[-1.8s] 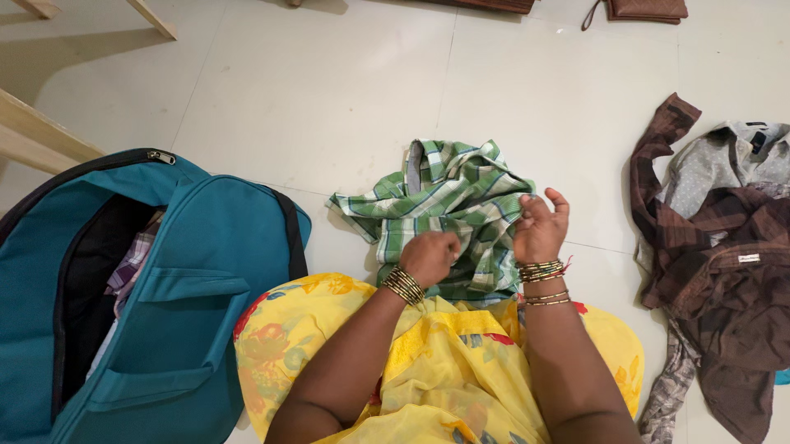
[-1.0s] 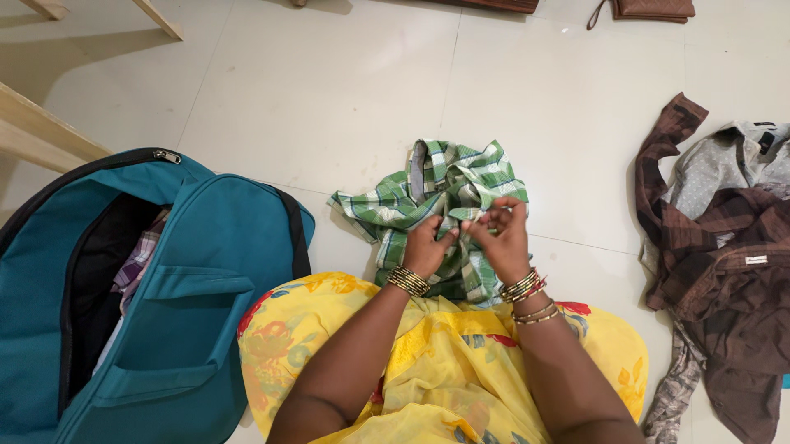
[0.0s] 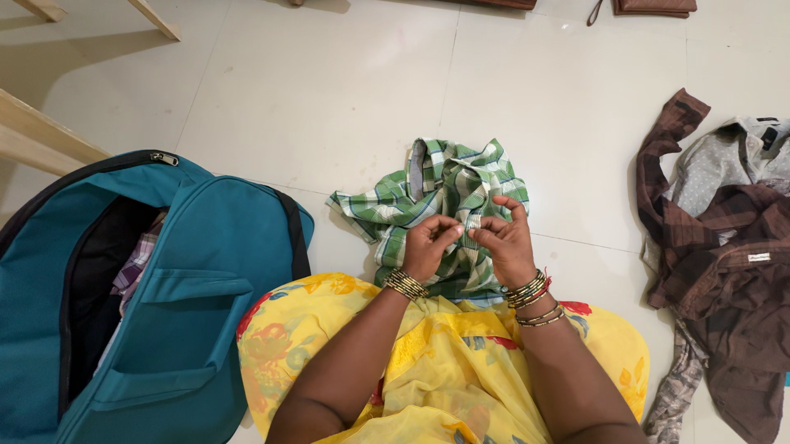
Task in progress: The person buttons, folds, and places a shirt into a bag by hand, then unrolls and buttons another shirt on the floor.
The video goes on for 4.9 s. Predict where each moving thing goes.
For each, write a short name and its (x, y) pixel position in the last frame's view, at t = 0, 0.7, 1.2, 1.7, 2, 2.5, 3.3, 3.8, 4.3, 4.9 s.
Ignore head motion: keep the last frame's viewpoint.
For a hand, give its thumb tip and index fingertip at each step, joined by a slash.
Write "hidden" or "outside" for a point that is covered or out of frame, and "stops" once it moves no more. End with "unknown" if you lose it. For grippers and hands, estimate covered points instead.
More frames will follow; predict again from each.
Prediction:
left hand: (458, 230)/(458, 229) (453, 222)/(445, 220) (457, 234)/(454, 229) (457, 234)/(454, 227) (457, 233)/(455, 228) (457, 233)/(455, 225) (455, 232)/(454, 224) (455, 232)/(455, 226) (451, 228)/(450, 231) (448, 229)/(440, 199)
right hand: (476, 232)/(494, 200) (477, 230)/(497, 201) (468, 230)/(495, 201) (468, 232)/(495, 200) (466, 234)/(489, 202) (468, 234)/(496, 200) (469, 236)/(492, 201) (466, 233)/(490, 202) (457, 238)/(478, 203) (455, 238)/(479, 203)

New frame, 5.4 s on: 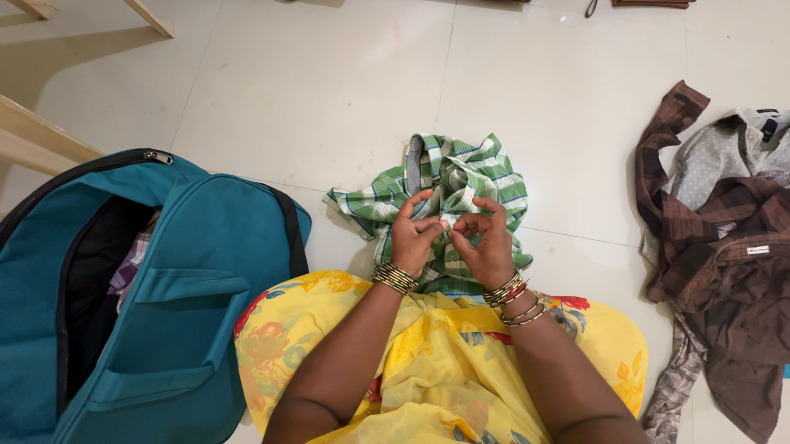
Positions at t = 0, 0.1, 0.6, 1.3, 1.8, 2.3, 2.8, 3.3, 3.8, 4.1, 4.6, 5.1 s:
left hand: (443, 226)/(429, 193) (443, 225)/(430, 193) (446, 226)/(432, 194) (460, 253)/(466, 242) (482, 255)/(473, 242) (462, 236)/(453, 235) (458, 229)/(451, 229) (458, 229)/(455, 224) stops
right hand: (454, 234)/(477, 202) (453, 234)/(477, 201) (463, 226)/(476, 203) (513, 201)/(532, 188) (498, 206)/(508, 192) (471, 226)/(490, 200) (470, 234)/(480, 206) (475, 232)/(482, 206) (488, 221)/(499, 193) (464, 238)/(485, 201) (477, 225)/(509, 198) (473, 229)/(498, 197)

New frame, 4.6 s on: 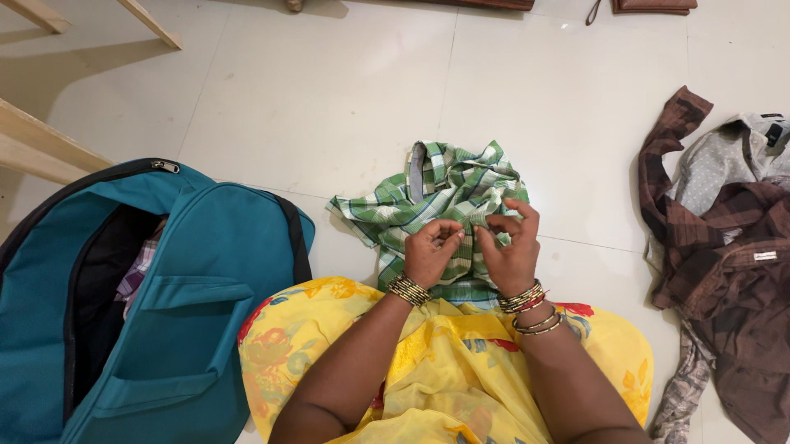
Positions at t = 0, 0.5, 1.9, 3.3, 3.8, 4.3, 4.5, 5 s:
left hand: (461, 236)/(460, 228) (459, 233)/(459, 226) (458, 233)/(459, 228) (446, 229)/(440, 203) (452, 231)/(442, 201) (439, 228)/(424, 205) (444, 228)/(433, 205) (477, 271)/(482, 263)
right hand: (478, 230)/(510, 202) (474, 233)/(498, 201) (470, 234)/(491, 202) (462, 233)/(479, 207) (456, 236)/(478, 207) (453, 233)/(473, 209) (459, 230)/(467, 214) (475, 232)/(480, 208)

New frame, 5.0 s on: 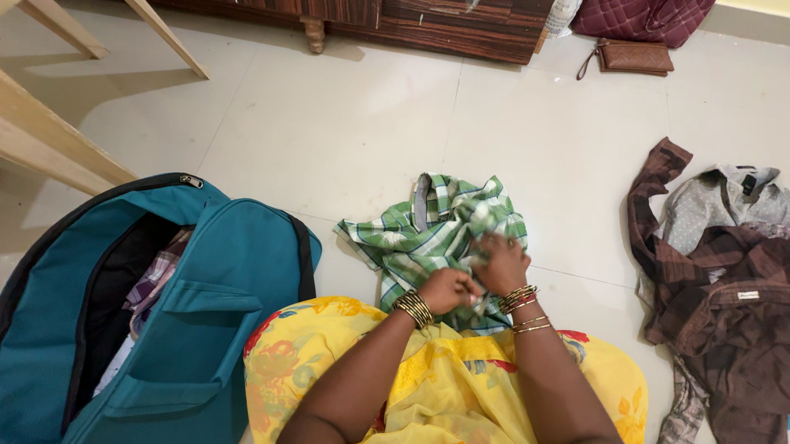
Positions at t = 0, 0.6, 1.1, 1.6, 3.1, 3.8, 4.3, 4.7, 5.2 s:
green plaid shirt: (452, 244) (447, 250) (450, 244) (476, 266) (515, 189) (502, 248) (463, 187) (441, 207) (437, 209)
left hand: (474, 301)/(479, 293) (448, 302)/(433, 273) (411, 238)/(395, 214) (443, 247)/(436, 205) (364, 104)/(333, 79) (289, 174)/(298, 158) (390, 55)/(357, 9) (420, 290)/(419, 263) (406, 275)/(402, 246)
right hand: (472, 264)/(477, 241) (463, 209)/(464, 183) (508, 196)/(503, 188) (561, 266)/(555, 268) outside outside (680, 68)/(697, 59) (481, 277)/(480, 260) (472, 282)/(466, 254)

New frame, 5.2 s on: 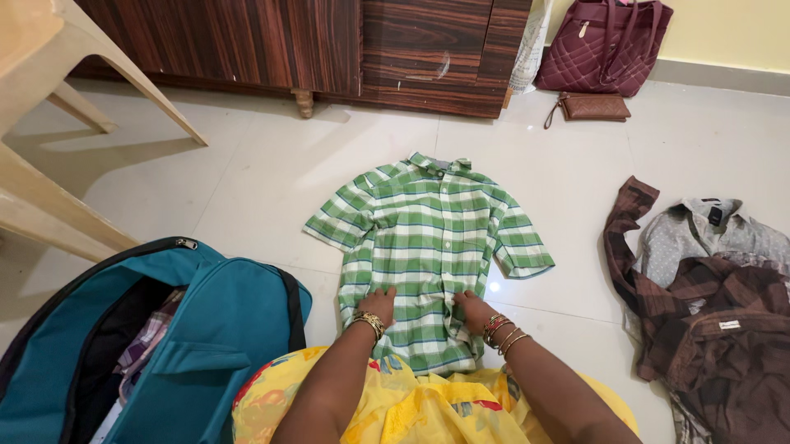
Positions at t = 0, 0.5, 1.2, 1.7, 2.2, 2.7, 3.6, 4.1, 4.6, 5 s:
green plaid shirt: (422, 255) (429, 262) (421, 262) (459, 263) (459, 273) (461, 270) (468, 277) (478, 289) stops
left hand: (396, 324)/(390, 294) (387, 315)/(387, 313) (386, 306)/(377, 268) (397, 314)/(394, 290) (397, 306)/(388, 306) (405, 245)/(397, 231) (408, 245)/(402, 247) (417, 265)/(408, 276) (424, 296)/(423, 302) (420, 292)/(413, 284)
right hand: (462, 326)/(453, 298) (505, 307)/(501, 306) (472, 318)/(473, 275) (455, 315)/(461, 265) (491, 328)/(491, 329) (493, 323)/(489, 324) (478, 319)/(479, 317) (462, 292)/(459, 288) (431, 300)/(431, 292) (444, 287)/(441, 286)

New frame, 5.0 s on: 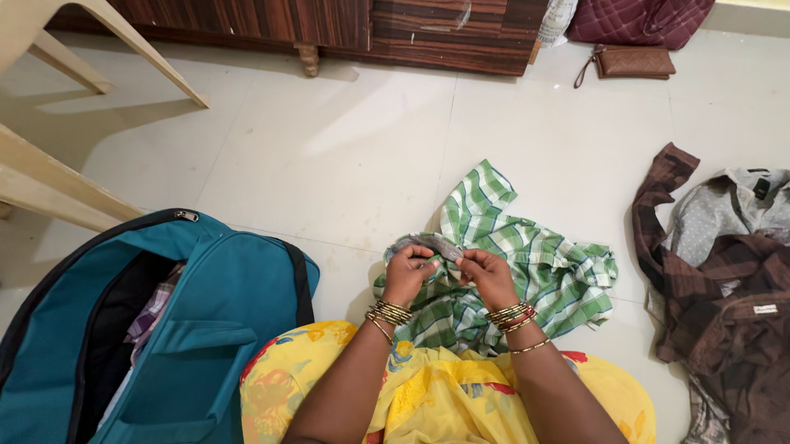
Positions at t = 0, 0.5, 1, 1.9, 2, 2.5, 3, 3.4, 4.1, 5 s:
left hand: (436, 265)/(429, 256) (434, 264)/(438, 260) (439, 264)/(433, 253) (437, 266)/(430, 254) (437, 266)/(431, 255) (439, 264)/(433, 255) (442, 269)/(435, 259) (441, 263)/(436, 259) (441, 260)/(433, 261) (434, 255)/(417, 234)
right hand: (461, 261)/(459, 260) (457, 262)/(453, 262) (459, 260)/(465, 256) (454, 267)/(452, 266) (453, 269)/(451, 266) (458, 262)/(454, 267) (453, 269)/(450, 269) (454, 264)/(453, 265) (445, 269)/(447, 265) (439, 272)/(445, 267)

